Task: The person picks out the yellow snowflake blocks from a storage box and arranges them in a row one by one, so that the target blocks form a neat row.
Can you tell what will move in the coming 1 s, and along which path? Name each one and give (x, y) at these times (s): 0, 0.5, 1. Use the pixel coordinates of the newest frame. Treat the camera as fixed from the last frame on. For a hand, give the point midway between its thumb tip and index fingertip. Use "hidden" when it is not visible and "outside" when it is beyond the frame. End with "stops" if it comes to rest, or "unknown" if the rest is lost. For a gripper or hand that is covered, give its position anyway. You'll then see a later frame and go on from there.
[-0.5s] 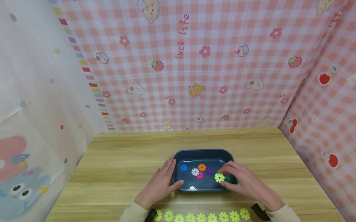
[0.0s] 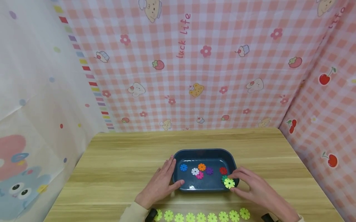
yellow snowflake block: (229, 183) (241, 194) (253, 204)
right hand: (225, 181) (236, 192) (247, 201)

